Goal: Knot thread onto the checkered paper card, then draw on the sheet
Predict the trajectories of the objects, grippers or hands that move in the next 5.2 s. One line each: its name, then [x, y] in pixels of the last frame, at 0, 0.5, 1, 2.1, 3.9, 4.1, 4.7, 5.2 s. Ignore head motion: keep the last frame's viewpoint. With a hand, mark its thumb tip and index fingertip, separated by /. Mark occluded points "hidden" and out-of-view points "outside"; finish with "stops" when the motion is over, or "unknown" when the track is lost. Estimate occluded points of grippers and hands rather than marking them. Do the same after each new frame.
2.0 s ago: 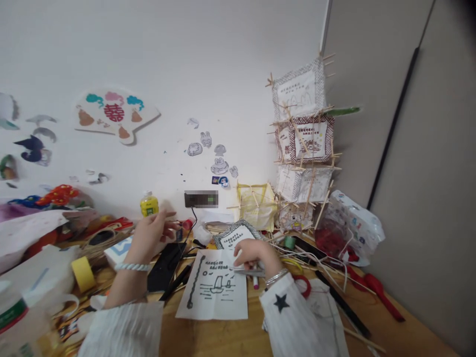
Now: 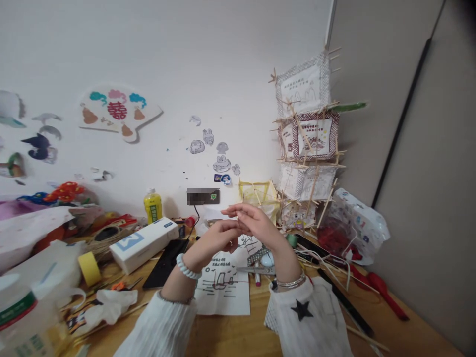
thin red thread: [238, 230] [232, 225] [231, 226] [230, 228] [237, 246] [242, 260] [236, 262] [229, 223]
left hand: [244, 231]/[249, 237] [231, 215]/[231, 223] [224, 211]/[226, 220] [223, 210]/[223, 226] [208, 254]/[211, 249] [222, 272]/[226, 267] [224, 253]/[224, 254] [209, 219]/[206, 223]
right hand: [236, 213]/[227, 212] [240, 221]/[236, 210] [236, 225]/[232, 225] [232, 220]/[231, 224] [271, 231]/[271, 234] unknown

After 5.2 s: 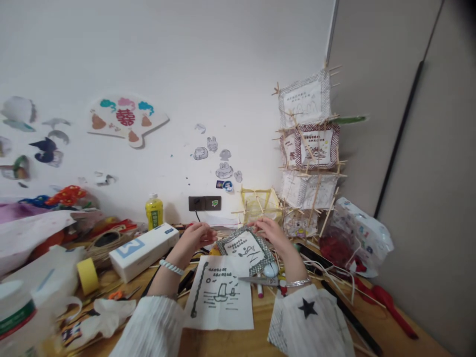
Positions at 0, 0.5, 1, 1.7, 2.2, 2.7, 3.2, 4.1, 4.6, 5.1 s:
thin red thread: [232, 230] [239, 234] [245, 233] [242, 231] [241, 229] [241, 228] [232, 241] [242, 236] stops
left hand: [212, 226]/[209, 230] [237, 235]/[237, 230] [245, 227]/[247, 231] [240, 223]/[238, 228] [238, 222]/[237, 230] [242, 226]/[240, 233] [233, 221]/[229, 227] [243, 242]/[247, 233] [248, 234]/[247, 241] [245, 228]/[244, 238]
right hand: [256, 222]/[253, 226] [253, 216]/[253, 219] [256, 215]/[256, 218] [255, 217]/[252, 221] [261, 215]/[260, 219] [259, 214]/[258, 217] [258, 216]/[258, 219] [249, 220]/[247, 223] [253, 220]/[249, 225] [247, 224]/[246, 222]

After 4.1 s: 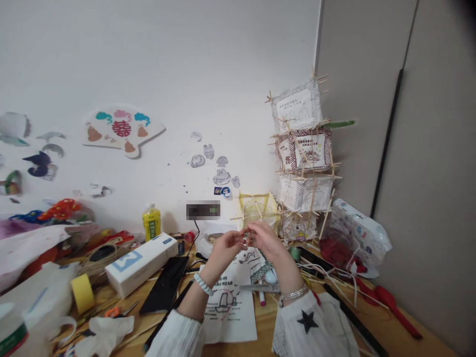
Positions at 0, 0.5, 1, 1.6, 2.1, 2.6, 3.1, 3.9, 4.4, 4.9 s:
left hand: [243, 249]/[247, 240] [248, 241]/[247, 248] [245, 235]/[244, 245] [244, 237]/[241, 249] [239, 239]/[240, 245] [242, 234]/[240, 239] [241, 233]/[238, 241] [239, 230]/[240, 241] [242, 234]/[239, 239] [241, 234]/[239, 246]
right hand: [248, 226]/[247, 230] [252, 226]/[249, 232] [246, 231]/[245, 229] [244, 232]/[241, 236] [248, 225]/[246, 229] [239, 231]/[236, 236] [242, 229]/[239, 234] [244, 229]/[242, 234] [243, 231]/[241, 236] [240, 231]/[238, 236]

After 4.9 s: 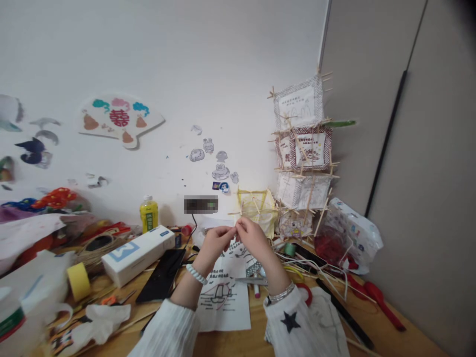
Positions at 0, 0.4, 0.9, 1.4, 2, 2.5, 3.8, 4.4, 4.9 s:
left hand: [238, 228]/[236, 240] [234, 225]/[234, 236] [233, 226]/[235, 233] [235, 227]/[235, 235] [237, 235]/[234, 241] [235, 230]/[235, 237] [235, 227]/[225, 228] [238, 226]/[235, 231] [234, 222]/[234, 223]
right hand: [237, 225]/[235, 230] [237, 224]/[235, 229] [236, 223]/[234, 228] [235, 225]/[234, 229] [234, 229]/[234, 233] [237, 225]/[235, 229] [235, 222]/[237, 231] [243, 217]/[242, 218] [238, 222]/[239, 229]

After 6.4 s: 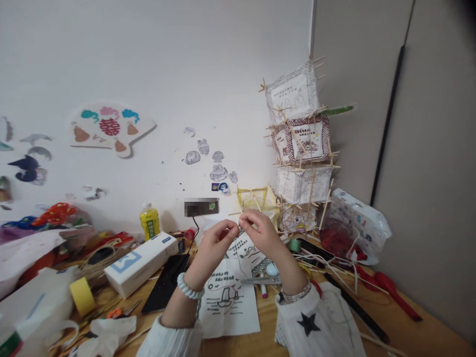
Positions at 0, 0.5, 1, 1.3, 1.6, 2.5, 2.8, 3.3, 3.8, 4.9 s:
thin red thread: [238, 246] [236, 246] [231, 246] [230, 250] [230, 252] [229, 263] [226, 284] [226, 288] [225, 286] [243, 214]
left hand: [241, 227]/[239, 236] [238, 224]/[235, 235] [232, 220]/[232, 230] [228, 217]/[225, 235] [229, 218]/[229, 234] [228, 216]/[229, 229] [222, 215]/[224, 227] [223, 216]/[223, 230] [227, 219]/[224, 233] [186, 219]/[185, 240]
right hand: [241, 221]/[240, 229] [238, 223]/[238, 231] [232, 226]/[229, 222] [232, 227]/[241, 230] [236, 221]/[247, 230] [238, 228]/[250, 232] [236, 224]/[236, 227] [234, 234]/[224, 232] [238, 237]/[228, 237] [292, 206]/[292, 208]

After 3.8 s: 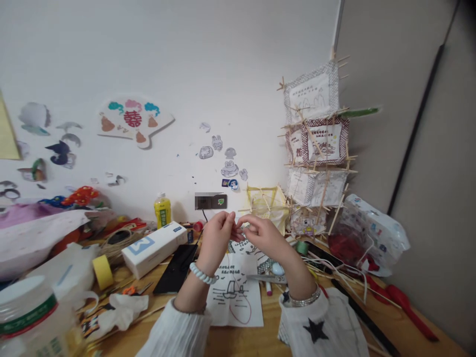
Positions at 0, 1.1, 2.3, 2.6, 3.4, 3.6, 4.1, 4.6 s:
thin red thread: [234, 278] [253, 210] [234, 230] [234, 229] [255, 232] [258, 238] [256, 237] [254, 239]
left hand: [238, 213]/[234, 227] [199, 210]/[197, 230] [102, 232]/[117, 236] unknown
right hand: [247, 232]/[237, 231] [303, 206]/[302, 208] [357, 217]/[358, 223] [351, 211]/[356, 220] [258, 211]/[241, 215] [259, 210]/[243, 215] [256, 215]/[241, 217] [260, 217]/[250, 221]

